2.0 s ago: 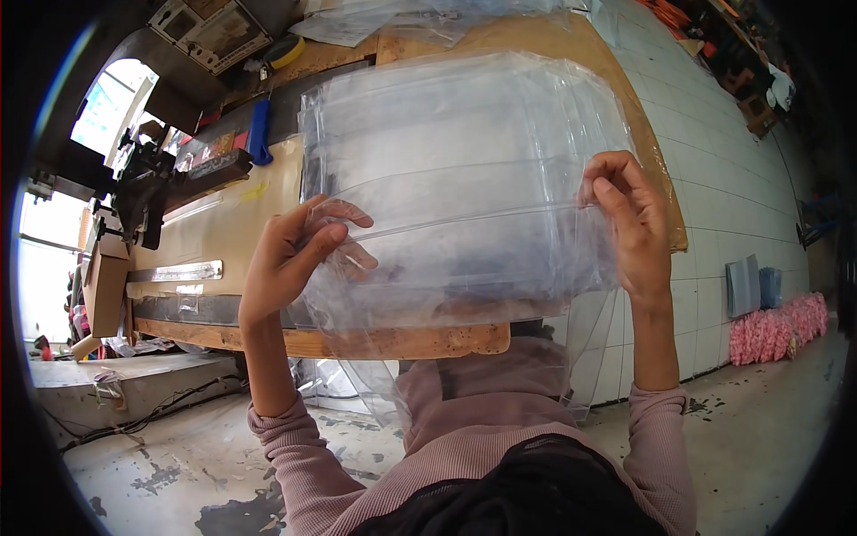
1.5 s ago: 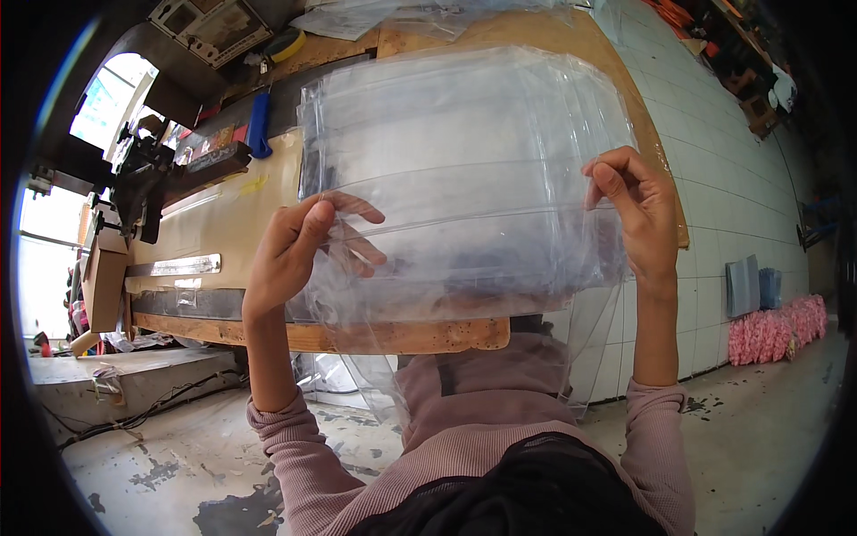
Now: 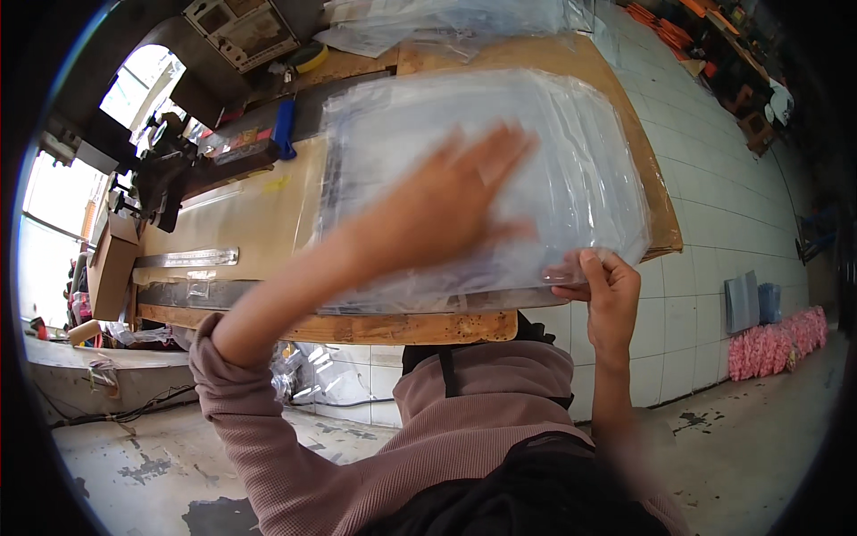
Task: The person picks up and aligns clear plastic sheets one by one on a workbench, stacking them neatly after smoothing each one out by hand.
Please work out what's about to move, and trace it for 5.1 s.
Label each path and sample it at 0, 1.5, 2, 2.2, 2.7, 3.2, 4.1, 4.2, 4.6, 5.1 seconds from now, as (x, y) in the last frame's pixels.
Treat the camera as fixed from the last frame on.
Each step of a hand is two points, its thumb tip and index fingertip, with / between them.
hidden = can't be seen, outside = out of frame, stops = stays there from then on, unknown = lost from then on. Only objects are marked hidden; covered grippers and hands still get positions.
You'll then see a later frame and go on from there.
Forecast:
clear plastic sheet: (482, 188) (467, 199) (478, 190) (478, 190) hidden hidden hidden hidden hidden hidden
stack of clear plastic sheets: (479, 185) (479, 185) (479, 185) (479, 185) (479, 185) (509, 173) (526, 158) (529, 148) (507, 7) (499, 45)
left hand: (523, 228)/(533, 145) (438, 356)/(458, 296) (472, 131)/(461, 78) (469, 154)/(452, 105) (336, 204)/(314, 169) (389, 178)/(369, 157) (403, 129)/(393, 123) (399, 115)/(387, 113) outside (307, 55)/(328, 38)
right hand: (588, 247)/(566, 256) (559, 212)/(576, 164) (507, 130)/(505, 86) (512, 148)/(509, 105) (661, 119)/(641, 102) (640, 177)/(628, 169) (643, 177)/(627, 148) (652, 175)/(633, 140) (650, 72)/(646, 35) (636, 91)/(631, 55)

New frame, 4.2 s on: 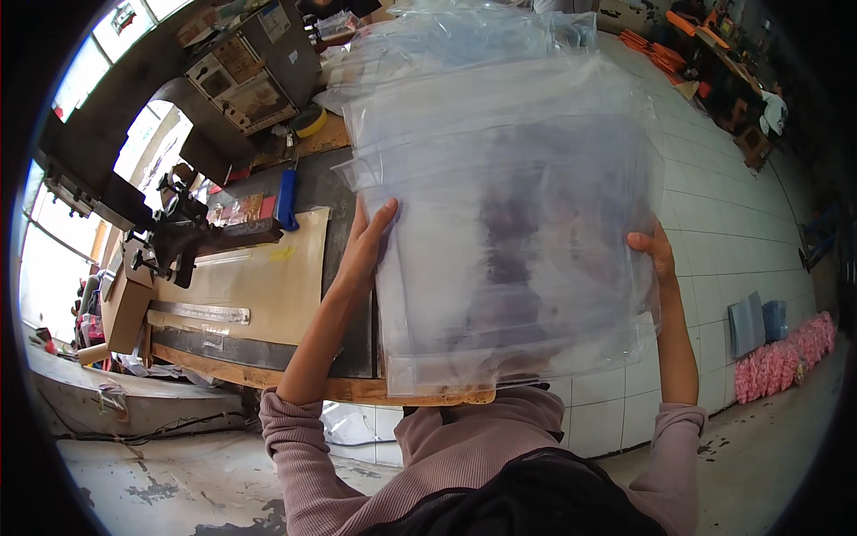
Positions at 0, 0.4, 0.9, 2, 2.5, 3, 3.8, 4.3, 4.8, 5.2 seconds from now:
stack of clear plastic sheets: (509, 225) (480, 93) (477, 128) (472, 91) (480, 236) (482, 241) (476, 234) (478, 231) (479, 248) (479, 248)
clear plastic sheet: hidden hidden hidden hidden hidden hidden hidden hidden (509, 60) (496, 79)
left hand: (390, 197)/(381, 187) (327, 67)/(328, 66) (303, 140)/(322, 118) (344, 18)/(350, 21) (385, 324)/(383, 296) (481, 282)/(506, 213) (606, 359)/(635, 329) (596, 362)/(626, 338) (618, 373)/(642, 354) (356, 170)/(373, 166)
right hand: (630, 238)/(616, 199) (629, 134)/(626, 91) (615, 156)/(612, 113) (581, 64)/(586, 46) (599, 258)/(594, 217) (601, 164)/(572, 160) (493, 153)/(493, 148) (493, 160)/(493, 148) (546, 88)/(547, 70) (609, 72)/(599, 63)

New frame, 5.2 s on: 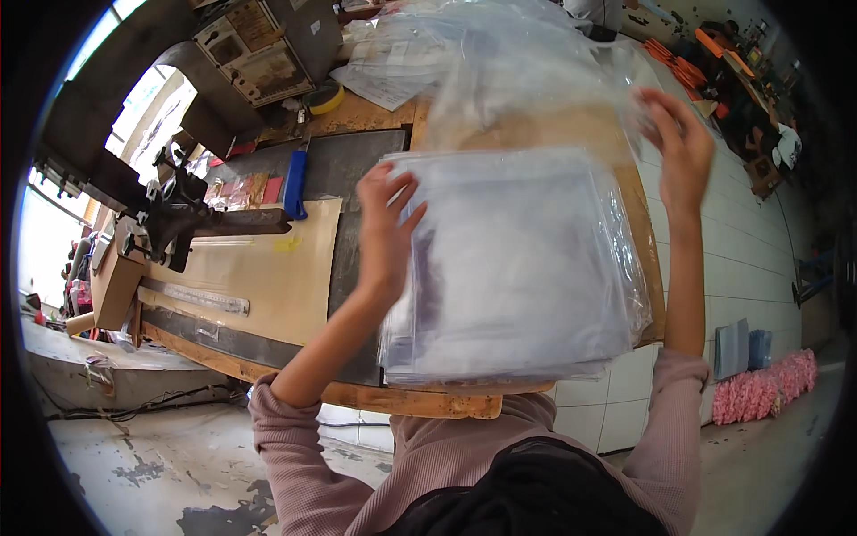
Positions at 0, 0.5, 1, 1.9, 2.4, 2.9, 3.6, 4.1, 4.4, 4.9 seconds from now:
clear plastic sheet: (536, 87) (592, 318) (553, 173) (528, 275) (535, 284) (574, 304) (550, 252) (540, 258) stops
left hand: (377, 172)/(392, 166) (449, 298)/(459, 279) (390, 126)/(388, 120) (444, 380)/(433, 379) (496, 423)/(499, 421) (540, 385)/(542, 369) (392, 256)/(405, 262) (404, 139)/(402, 159) (406, 145)/(415, 154) (411, 156)/(440, 167)
right hand: (656, 105)/(645, 91) (703, 399)/(706, 395) (707, 294)/(700, 286) (539, 465)/(545, 445) (542, 405)/(537, 369) (511, 288)/(501, 217) (429, 161)/(430, 167) (416, 175)/(424, 161) (426, 156)/(421, 147) (434, 152)/(432, 140)

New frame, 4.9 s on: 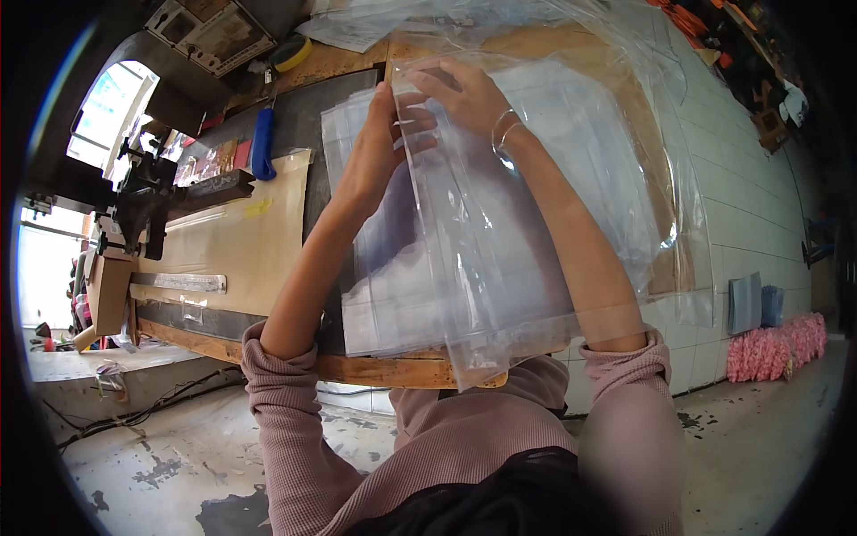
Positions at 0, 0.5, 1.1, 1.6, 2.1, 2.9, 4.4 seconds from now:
clear plastic sheet: (549, 198) (557, 192) (553, 193) (556, 196) (570, 206) (566, 198) (647, 202)
left hand: (385, 84)/(424, 98) (373, 83)/(393, 79) (405, 95)/(404, 100) (420, 170)/(434, 182) (467, 220)/(476, 227) (456, 206)/(461, 207) (527, 94)/(540, 78)
right hand: (414, 80)/(413, 70) (429, 53)/(411, 62) (438, 48)/(420, 61) (433, 68)/(428, 78) (438, 132)/(431, 101) (486, 354)/(479, 299) (696, 395)/(700, 361)

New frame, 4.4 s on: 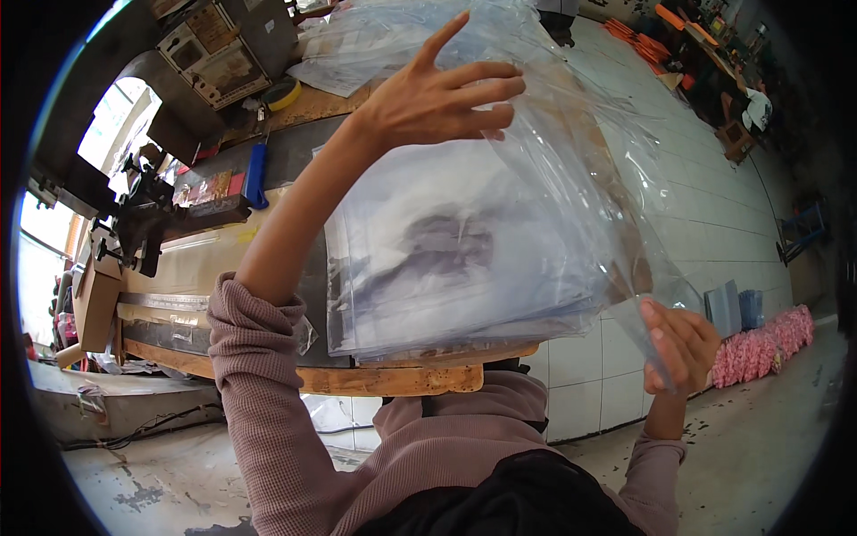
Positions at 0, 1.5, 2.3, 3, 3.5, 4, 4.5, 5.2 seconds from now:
clear plastic sheet: (589, 208) (496, 278) (516, 266) (513, 258) (504, 255) (507, 255) (503, 256) (496, 260)
left hand: (489, 132)/(498, 117) (390, 202)/(396, 213) (488, 389)/(465, 346) (473, 413)/(461, 357) (360, 195)/(356, 181) (382, 183)/(379, 174) (368, 187)/(365, 197) (356, 167)/(375, 148)
right hand: (660, 365)/(657, 334) (512, 435)/(507, 414) (512, 342)/(480, 291) (382, 185)/(386, 171) (381, 163)/(379, 169) (381, 163)/(378, 158) (376, 157)/(368, 148) (387, 174)/(398, 169)

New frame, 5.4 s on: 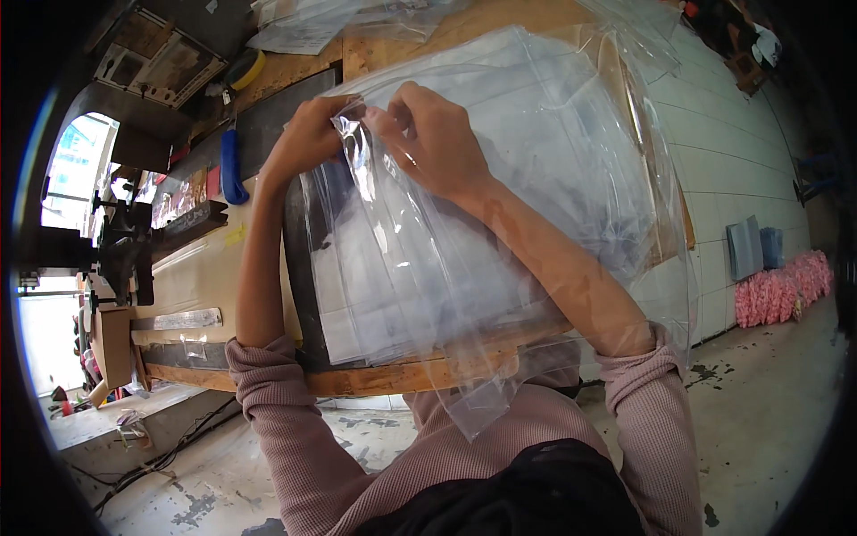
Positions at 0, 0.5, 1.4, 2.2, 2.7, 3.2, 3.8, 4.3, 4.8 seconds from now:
clear plastic sheet: (520, 217) (526, 218) (544, 219) (530, 214) (534, 210) (536, 218) (487, 230) (503, 246) (505, 247)
left hand: (345, 129)/(361, 109) (344, 101)/(370, 110) (377, 98)/(379, 112) (376, 100)/(383, 120) (378, 104)/(362, 95) (443, 350)/(468, 325) (372, 334)/(373, 315) (414, 345)/(424, 327) (454, 364)/(484, 356)
right hand: (374, 127)/(397, 119) (400, 105)/(398, 103) (430, 173)/(421, 142) (499, 357)/(470, 342) (493, 370)/(479, 344) (474, 411)/(465, 386) (615, 367)/(645, 390) (644, 366)/(630, 307) (579, 237)/(611, 164)

